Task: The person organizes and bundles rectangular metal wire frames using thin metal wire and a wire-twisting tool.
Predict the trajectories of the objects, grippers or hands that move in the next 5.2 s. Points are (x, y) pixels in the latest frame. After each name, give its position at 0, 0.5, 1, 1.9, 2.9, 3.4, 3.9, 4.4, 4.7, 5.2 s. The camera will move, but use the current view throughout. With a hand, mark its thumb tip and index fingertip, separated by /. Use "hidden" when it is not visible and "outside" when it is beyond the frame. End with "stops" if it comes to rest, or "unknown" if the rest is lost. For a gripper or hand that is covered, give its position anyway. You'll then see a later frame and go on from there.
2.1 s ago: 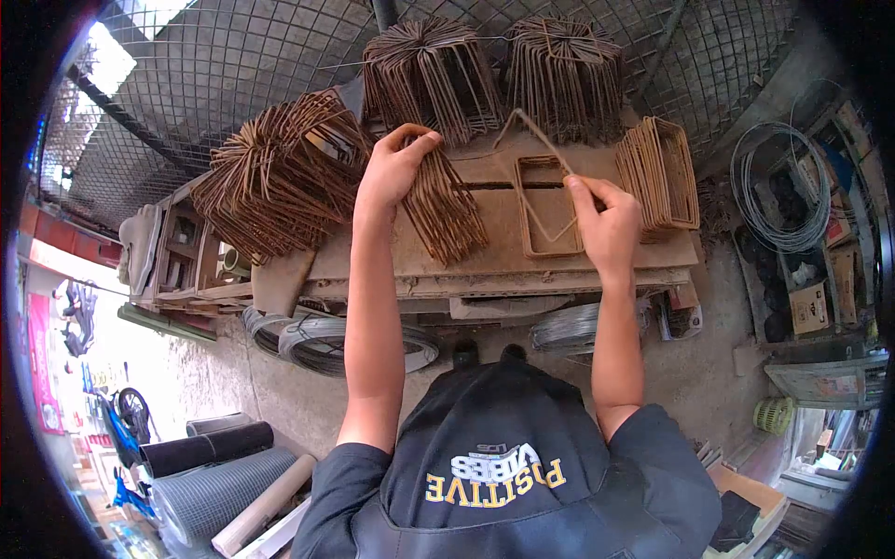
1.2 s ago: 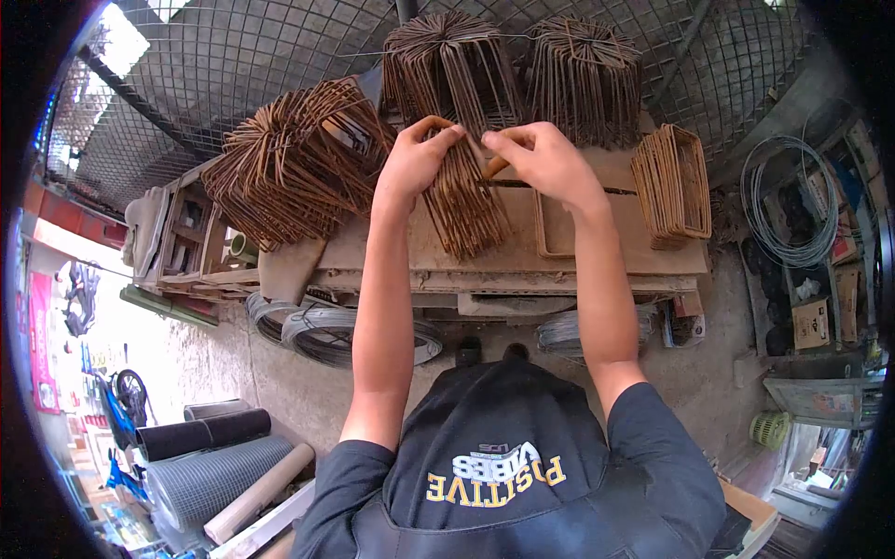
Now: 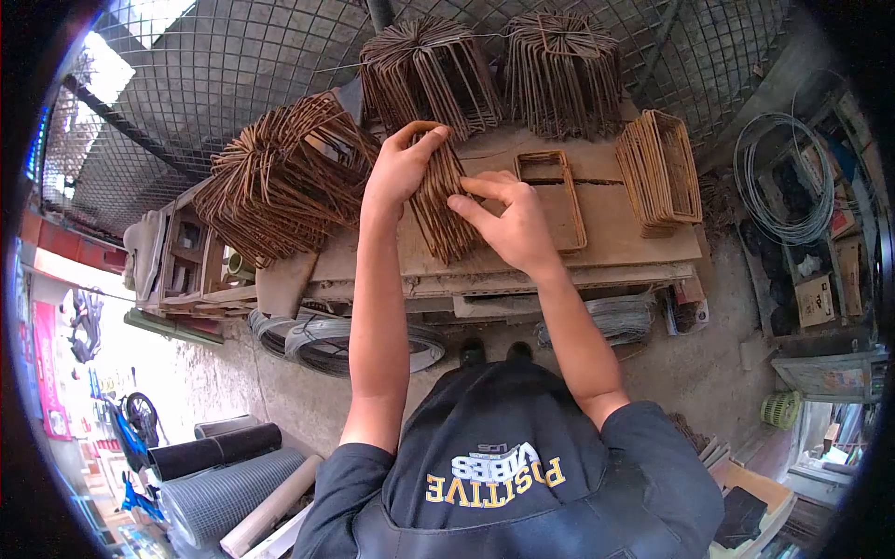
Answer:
rectangular rusty wire frame: (552, 201) (552, 201) (552, 201) (551, 202) (560, 180) (530, 196) (485, 188) (481, 192) (477, 189) (469, 195)
right hand: (455, 203)/(462, 181) (459, 199)/(466, 179) (456, 201)/(458, 182) (574, 234)/(587, 227) (606, 196)/(606, 192) (537, 158)/(543, 157) (469, 147)/(477, 139) (449, 162)/(446, 170) (466, 146)/(456, 154) (447, 209)/(451, 185)

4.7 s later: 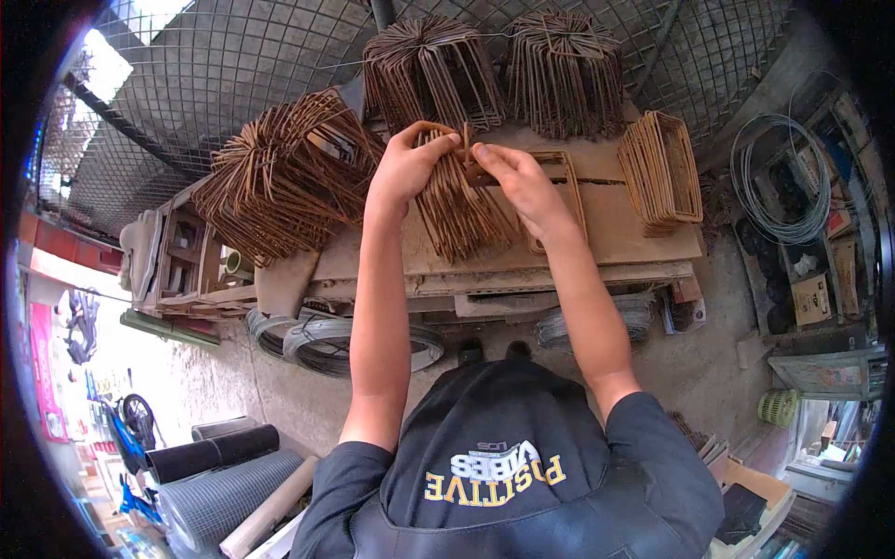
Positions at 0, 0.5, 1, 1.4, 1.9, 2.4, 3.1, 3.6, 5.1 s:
rectangular rusty wire frame: (555, 201) (555, 201) (555, 201) (555, 201) (553, 201) (560, 197) (574, 172) (530, 194) (484, 189)
right hand: (476, 144)/(463, 152) (458, 206)/(460, 183) (449, 193)/(448, 186) (467, 197)/(467, 188) (573, 227)/(590, 219) (596, 226)/(600, 235) (611, 190)/(608, 198) (554, 164)/(560, 172) (481, 176)/(474, 168)

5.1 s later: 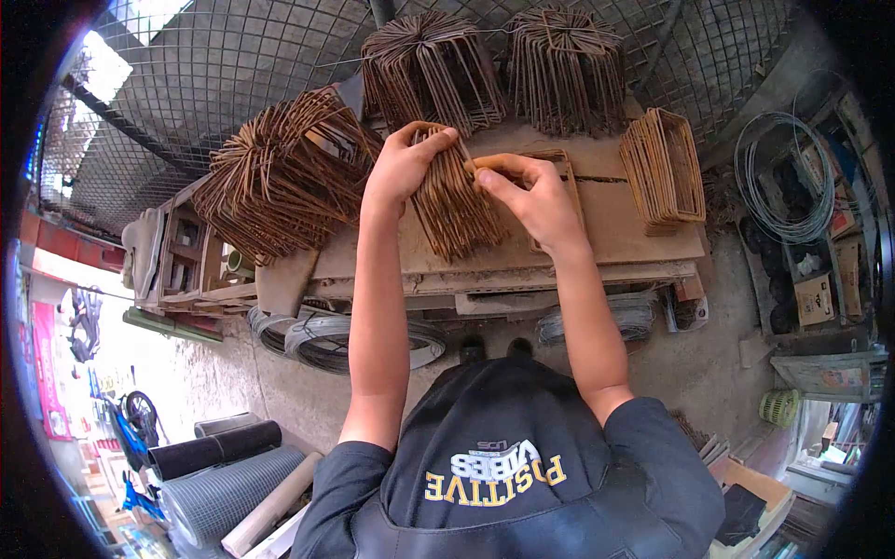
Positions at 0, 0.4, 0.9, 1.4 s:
right hand: (478, 176)/(472, 167) (470, 192)/(475, 180) (502, 198)/(501, 185) (582, 233)/(589, 231)

